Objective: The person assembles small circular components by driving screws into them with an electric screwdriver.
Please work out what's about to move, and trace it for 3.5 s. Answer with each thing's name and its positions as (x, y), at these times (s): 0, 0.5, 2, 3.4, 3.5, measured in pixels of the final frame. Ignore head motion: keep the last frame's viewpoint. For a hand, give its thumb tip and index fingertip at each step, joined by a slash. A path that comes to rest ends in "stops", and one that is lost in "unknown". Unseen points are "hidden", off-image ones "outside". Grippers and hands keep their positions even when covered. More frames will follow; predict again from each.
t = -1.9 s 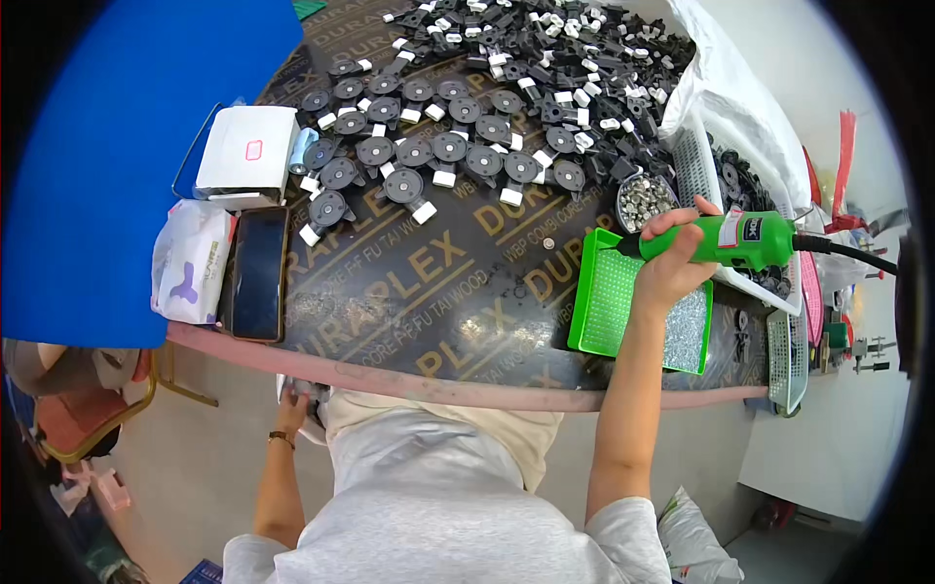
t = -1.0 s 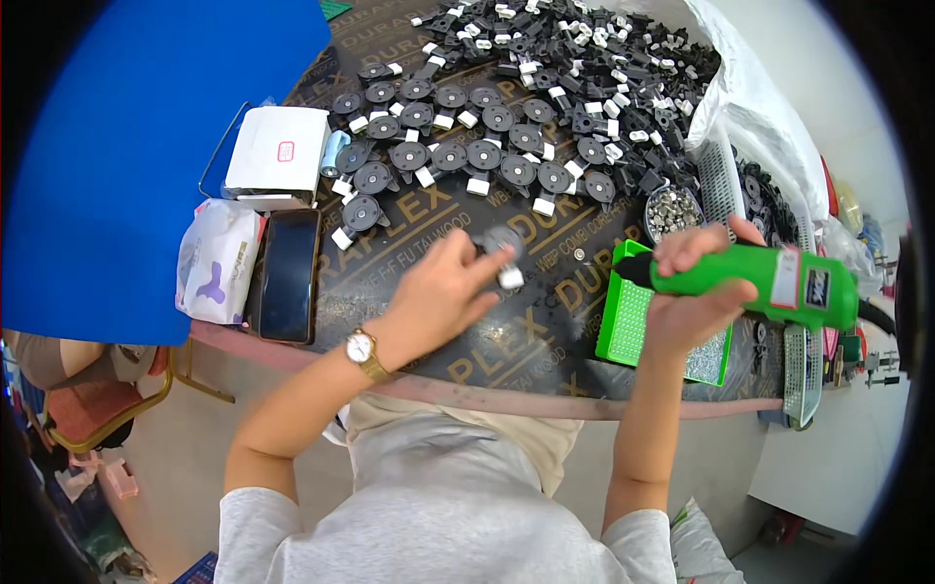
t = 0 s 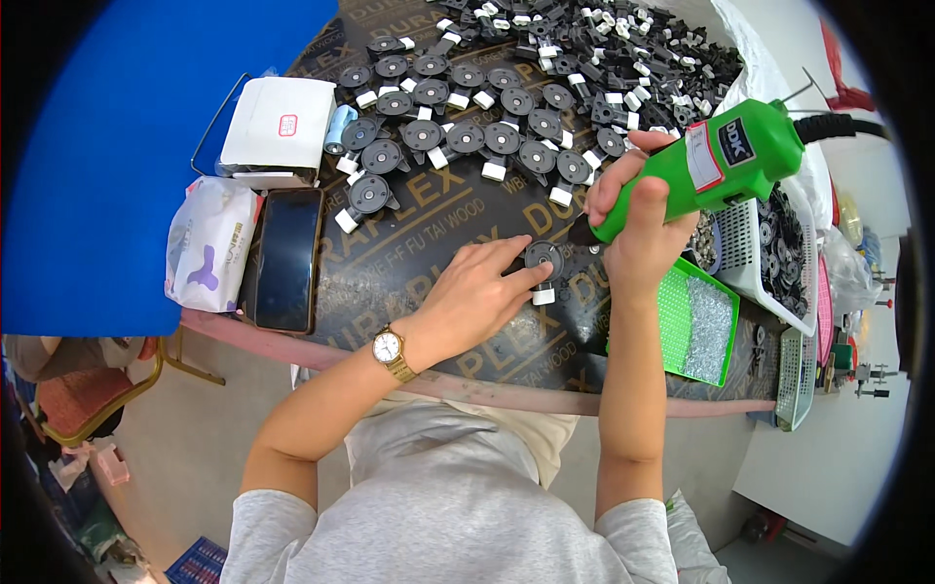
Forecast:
green electric screwdriver: (694, 171) (676, 195) (758, 241) (698, 199) (695, 195)
black disc component with white tab: (544, 261) (544, 264) (553, 260) (564, 262) (564, 262)
left hand: (523, 296)/(547, 268) (524, 302)/(547, 273) (536, 305)/(553, 267) (545, 296)/(560, 262) (545, 296)/(560, 263)
right hand: (640, 174)/(633, 135) (571, 187)/(616, 162) (731, 222)/(731, 204) (641, 213)/(637, 156) (638, 209)/(635, 156)

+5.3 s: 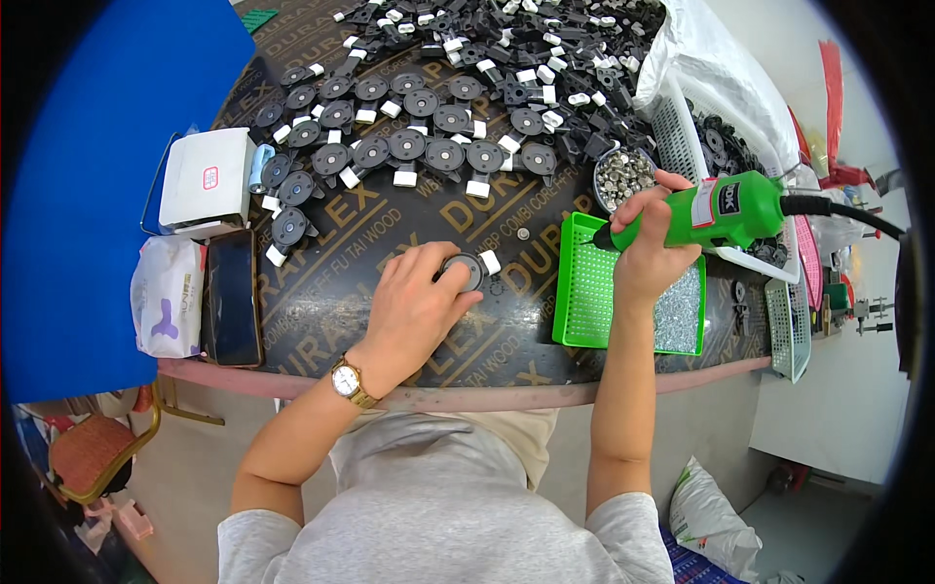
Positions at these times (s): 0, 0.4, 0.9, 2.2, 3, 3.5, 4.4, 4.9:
green electric screwdriver: (698, 213) (722, 250) (591, 242) (711, 230) (688, 210) (738, 263) (581, 229) (562, 212)
black disc component with white tab: (463, 273) (466, 271) (469, 272) (385, 417) hidden hidden hidden hidden
black disc component with white tab: (289, 226) (289, 226) (289, 226) (289, 226) (289, 226) (290, 224) (460, 294) (463, 296)
left hand: (474, 299)/(462, 279) (475, 299)/(461, 280) (477, 297)/(465, 278) (387, 426)/(398, 406) (323, 420)/(320, 415) (305, 261)/(294, 226) (437, 329)/(462, 290) (447, 333)/(466, 294)
right hand: (651, 193)/(658, 173) (730, 261)/(696, 176) (536, 279)/(539, 159) (666, 199)/(682, 178) (645, 190)/(657, 171) (720, 234)/(722, 199) (470, 233)/(503, 180) (442, 221)/(482, 194)

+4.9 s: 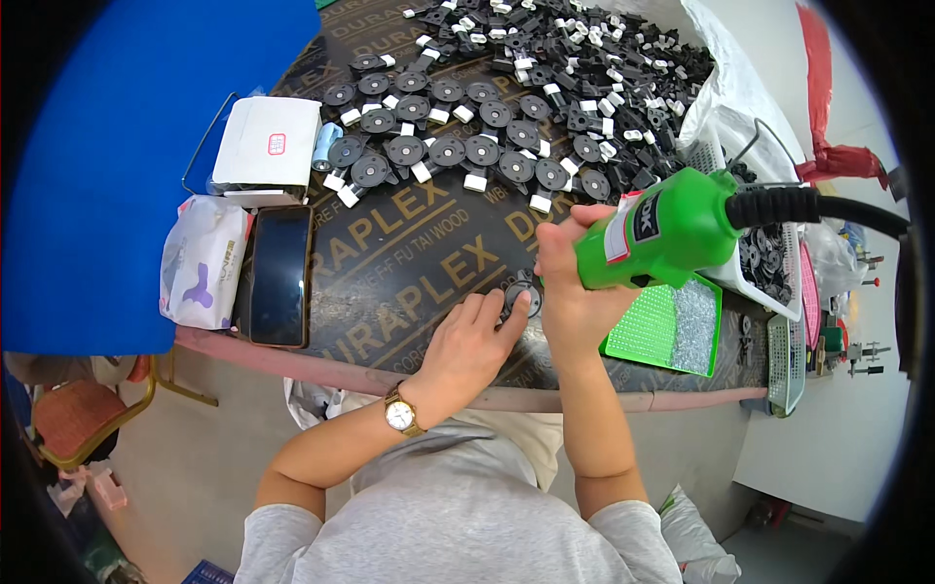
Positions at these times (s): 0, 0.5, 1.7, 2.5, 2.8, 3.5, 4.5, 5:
green electric screwdriver: (643, 237) (753, 285) (756, 298) (667, 251) (656, 237) (656, 225) (677, 247) (729, 266)
black disc component with white tab: (522, 301) (525, 303) (534, 288) stops
left hand: (498, 334)/(523, 299) (496, 343)/(523, 303) (516, 335)/(536, 286) (531, 328)/(541, 288) (531, 324)/(541, 287) (533, 327)/(541, 288) stops
right hand: (539, 228)/(577, 211) (735, 294)/(723, 213) (762, 307)/(742, 237) (595, 264)/(615, 202) (568, 230)/(597, 203) (566, 226)/(589, 201) (616, 229)/(650, 184) (707, 254)/(716, 193)

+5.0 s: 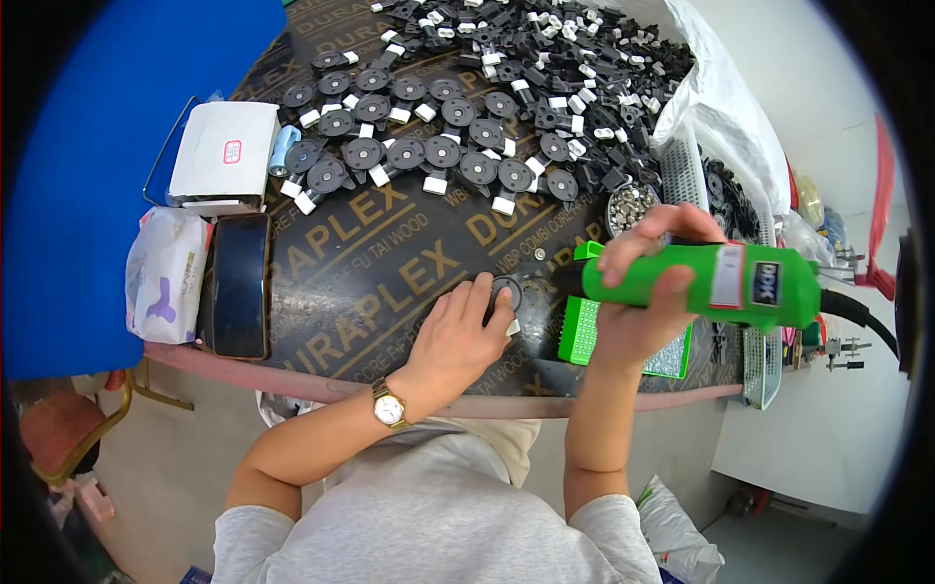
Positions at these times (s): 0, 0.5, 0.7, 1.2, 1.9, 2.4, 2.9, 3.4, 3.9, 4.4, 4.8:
green electric screwdriver: (698, 280) (786, 320) (787, 334) (737, 306) (710, 283) (730, 307) (665, 298) (645, 265) (632, 261) (667, 300) (674, 282)
black disc component with white tab: (503, 293) hidden hidden hidden (502, 297) (497, 296) (500, 296) (502, 296) (502, 296) (523, 308) (526, 309)
left hand: (496, 337)/(504, 295) (616, 289)/(624, 261) (630, 279)/(622, 270) (565, 264)/(595, 228) (452, 321)/(469, 292) (475, 336)/(503, 299) (478, 333)/(504, 299) (481, 329)/(503, 297) (481, 332)/(504, 298) (501, 346)/(524, 310) (509, 337)/(527, 307)
right hand: (675, 269)/(687, 201) (813, 394)/(808, 275) (806, 415)/(815, 289) (720, 296)/(726, 260) (686, 270)/(690, 241) (716, 301)/(721, 252) (641, 309)/(629, 227) (581, 263)/(586, 214) (545, 253)/(562, 222) (644, 347)/(625, 243) (633, 318)/(618, 223)

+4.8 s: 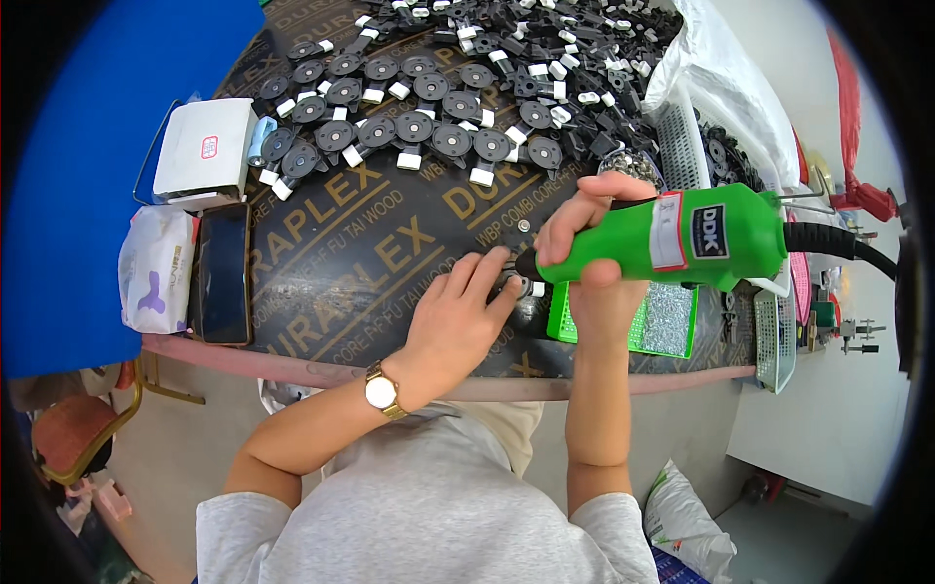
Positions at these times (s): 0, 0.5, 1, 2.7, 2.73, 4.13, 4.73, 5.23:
green electric screwdriver: (657, 239) (732, 277) (714, 267) (691, 293) (685, 288) (729, 287) (711, 272) (706, 261)
black disc component with white tab: (511, 283) (510, 282) (512, 281) (508, 276) (506, 276) (496, 272) (295, 414) hidden
left hand: (494, 313)/(512, 281) (493, 308)/(514, 284) (498, 309)/(514, 283) (503, 303)/(512, 279) (502, 303)/(511, 279) (497, 309)/(498, 281) (304, 402)/(306, 412) (302, 377)/(292, 362)
right hand: (603, 280)/(592, 179) (715, 296)/(702, 223) (706, 281)/(686, 211) (702, 346)/(667, 215) (691, 344)/(658, 212) (726, 297)/(704, 215) (698, 276)/(680, 212) (682, 258)/(669, 210)

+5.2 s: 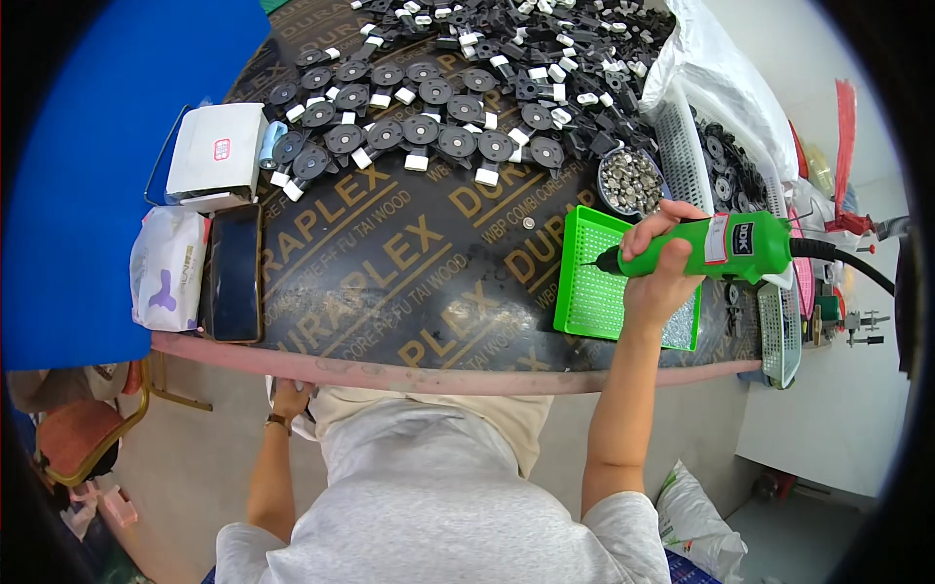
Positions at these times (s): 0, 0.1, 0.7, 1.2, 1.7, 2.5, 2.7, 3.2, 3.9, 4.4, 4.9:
green electric screwdriver: (706, 247) (703, 242) (742, 292) (744, 300) (677, 283) (598, 270) (597, 233) (725, 291) (706, 253) (730, 289) (630, 265)
black disc component with white tab: (546, 152) (546, 152) (547, 146) (510, 226) (483, 300) (475, 304) (477, 306) (485, 303) (493, 283) (483, 285) (475, 287)
left hand: (310, 382)/(300, 368) (311, 398)/(304, 387) (532, 181)/(554, 152) (484, 248)/(514, 223) (465, 329)/(494, 291) (472, 332)/(487, 300) (473, 331)/(489, 301) (470, 331)/(493, 298) (471, 334)/(493, 282) (479, 333)/(497, 284) (487, 332)/(495, 287)
right hand: (681, 243)/(668, 201) (681, 244)/(667, 198) (739, 303)/(716, 231) (750, 325)/(727, 231) (678, 334)/(623, 210) (501, 264)/(531, 223) (512, 222)/(533, 201) (666, 294)/(694, 214) (674, 247)/(676, 208) (726, 305)/(717, 221) (579, 299)/(597, 184)

